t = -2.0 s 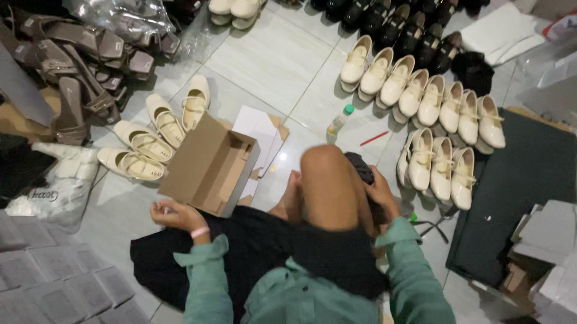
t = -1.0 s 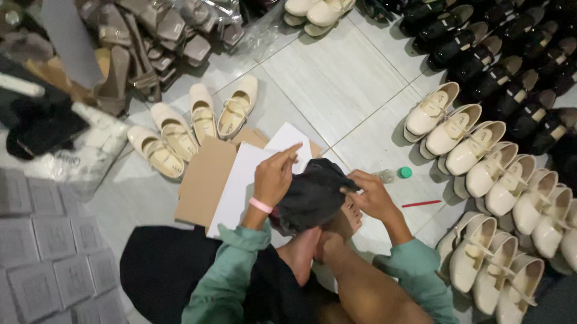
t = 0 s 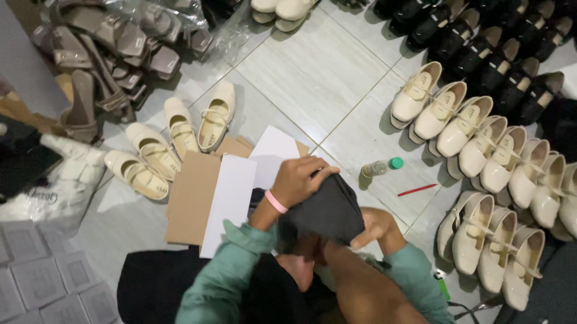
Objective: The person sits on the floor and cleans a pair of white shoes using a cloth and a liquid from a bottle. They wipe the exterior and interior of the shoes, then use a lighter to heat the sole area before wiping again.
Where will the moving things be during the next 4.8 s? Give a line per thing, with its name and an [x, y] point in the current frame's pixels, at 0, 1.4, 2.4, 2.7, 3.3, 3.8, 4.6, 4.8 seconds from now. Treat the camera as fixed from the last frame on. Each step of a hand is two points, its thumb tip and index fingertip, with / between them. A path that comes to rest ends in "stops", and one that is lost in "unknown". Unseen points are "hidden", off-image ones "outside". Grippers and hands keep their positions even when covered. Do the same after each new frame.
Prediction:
dark grey cloth: [323, 212] [420, 217] [428, 207] [415, 211] [403, 218] [400, 218] [455, 201] [440, 169]
clear bottle with green cap: [380, 167] [380, 167] [404, 165] [400, 166] [440, 171] [465, 184] [457, 139] [425, 115]
cream Mary Jane shoe: [416, 92] [416, 92] [399, 115] [359, 136] [336, 141] [332, 148] [340, 136] [336, 133]
cream Mary Jane shoe: [401, 118] [401, 118] [380, 134] [334, 157] [329, 169] [334, 165] stops
left hand: [331, 170]/[331, 169] [359, 202]/[359, 198] [378, 125]/[368, 115] [328, 136]/[323, 132] [340, 129]/[318, 116] [295, 219]/[285, 206] [357, 161]/[346, 154] [365, 154]/[345, 134]
right hand: [357, 246]/[337, 230] [435, 199]/[444, 187] [411, 168]/[420, 153] [411, 168]/[417, 163] [473, 173]/[454, 173] [476, 195]/[456, 185] [479, 133]/[493, 137] [434, 109]/[448, 105]

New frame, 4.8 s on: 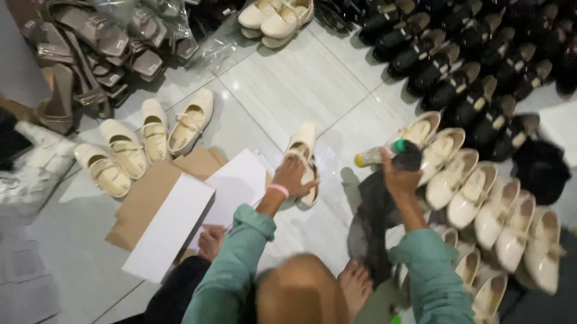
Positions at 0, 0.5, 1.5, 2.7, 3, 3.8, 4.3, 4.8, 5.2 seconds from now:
dark grey cloth: [377, 212] [380, 174] [386, 191] [372, 193] [368, 191] [367, 187] [367, 201] [366, 207] [364, 205]
clear bottle with green cap: [379, 154] [362, 123] [371, 132] stops
cream Mary Jane shoe: [298, 153] [286, 161] [319, 189] [323, 195] [324, 184] [320, 182] [323, 185] [323, 188] [323, 190]
left hand: [317, 180]/[304, 157] [318, 170]/[289, 156] [310, 177]/[316, 172] [314, 183]/[318, 174] [313, 181]/[320, 171] [309, 181]/[314, 170] [308, 189]/[322, 182] [305, 195]/[326, 196] [302, 194]/[327, 196]
right hand: [382, 152]/[397, 150] [365, 122]/[373, 123] [373, 190]/[375, 186] [327, 176]/[337, 178] [336, 207]/[342, 204] [327, 192]/[337, 196] [335, 225]/[347, 226] [341, 244]/[348, 238] [339, 244]/[344, 239]

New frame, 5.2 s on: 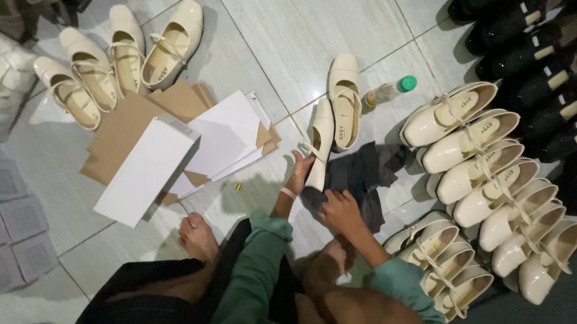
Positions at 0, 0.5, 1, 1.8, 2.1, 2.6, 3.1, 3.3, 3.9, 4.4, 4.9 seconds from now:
dark grey cloth: [359, 176] [361, 178] [362, 168] [368, 166] [371, 164] [371, 168] [365, 183] [361, 185] [362, 185] [368, 184] [369, 185]
cream Mary Jane shoe: [319, 146] [321, 144] [299, 141] [305, 152] [312, 158] [321, 150] [323, 152] stops
left hand: [293, 151]/[321, 154] [319, 157]/[319, 144] [335, 166]/[322, 148] [274, 140]/[306, 128] [289, 146]/[317, 137] [333, 160]/[326, 140] [371, 190]/[346, 144] [371, 191]/[346, 145] [367, 191]/[350, 147] [362, 187]/[350, 155] [370, 190]/[351, 142]
right hand: [322, 211]/[329, 207] [328, 214]/[333, 209] [366, 173]/[364, 176] [330, 148]/[340, 154] [332, 156]/[343, 153] [337, 152]/[344, 149] [347, 152]/[359, 150] [352, 136]/[363, 139] [356, 135]/[368, 143] [353, 141]/[362, 144] [352, 146]/[362, 149]

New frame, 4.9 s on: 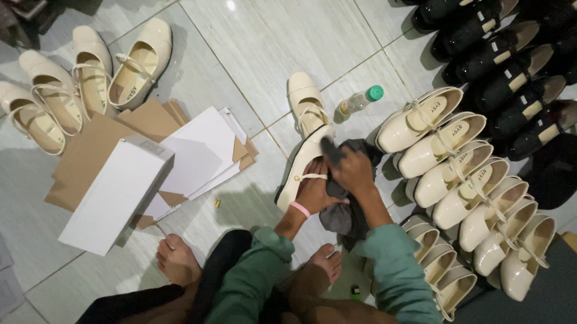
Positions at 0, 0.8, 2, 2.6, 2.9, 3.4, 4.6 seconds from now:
dark grey cloth: [347, 196] [349, 180] [347, 161] [339, 176] [340, 180] [343, 168] [342, 175]
clear bottle with green cap: [359, 101] [359, 101] [385, 107] [352, 108] [361, 114] stops
cream Mary Jane shoe: [302, 167] [309, 158] [298, 166] [276, 180] [279, 181] [271, 188] [273, 191]
left hand: [349, 201]/[327, 154] [275, 180]/[310, 144] [258, 186]/[297, 150] [284, 174]/[290, 161] [280, 198]/[279, 194] [294, 200]/[291, 181] [305, 202]/[296, 187]
right hand: [328, 158]/[338, 161] [387, 114]/[392, 107] [414, 104]/[398, 97] [350, 108]/[363, 105] [361, 144]/[375, 140] [295, 177]/[310, 179] [292, 182]/[305, 178]

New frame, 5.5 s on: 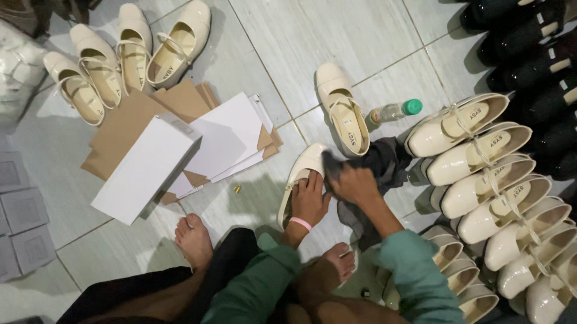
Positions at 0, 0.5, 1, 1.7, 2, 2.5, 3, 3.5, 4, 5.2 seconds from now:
dark grey cloth: [374, 173] [375, 173] [389, 188] [371, 196] [366, 197] [366, 205] [364, 192] [371, 220] [396, 201] [366, 209]
cream Mary Jane shoe: [301, 180] [304, 181] [333, 181] stops
left hand: [330, 194]/[319, 174] [332, 195]/[320, 175] [374, 211]/[370, 179] [355, 179]/[356, 167] [334, 156]/[333, 157] [304, 142]/[302, 146] [399, 246]/[412, 209] [387, 194]/[382, 172] [388, 221]/[383, 211] [385, 233]/[383, 219]
right hand: [329, 177]/[341, 174] [327, 168]/[343, 172] [413, 196]/[384, 171] [391, 205]/[390, 197] [413, 211]/[410, 216] [399, 257]/[398, 251] [398, 253]/[395, 234] [399, 283]/[382, 269] [421, 238]/[421, 224] [397, 235]/[391, 239]

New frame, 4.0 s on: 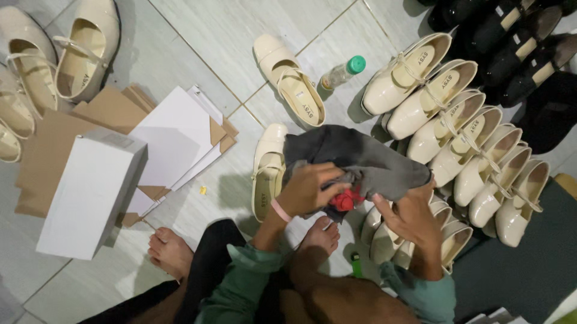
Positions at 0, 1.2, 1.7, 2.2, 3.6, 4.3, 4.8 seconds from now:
dark grey cloth: [352, 167] [326, 180] [330, 172] [357, 133] stops
clear bottle with green cap: [342, 75] [342, 75] [342, 75] [342, 75] [343, 64] [442, 74] [374, 53]
cream Mary Jane shoe: [269, 172] [269, 172] [269, 172] [264, 165] [276, 166] [264, 163] [264, 161]
left hand: [346, 189]/[340, 180] [345, 203]/[342, 188] [362, 200]/[350, 172] [299, 180]/[278, 162] [272, 156]/[279, 145] [302, 169]/[286, 148] [301, 168]/[286, 149]
right hand: [382, 197]/[381, 184] [362, 198]/[359, 202] [403, 166]/[394, 164] [351, 81]/[371, 63] [354, 58]/[367, 54] [440, 73]/[420, 62] [398, 45]/[405, 46]

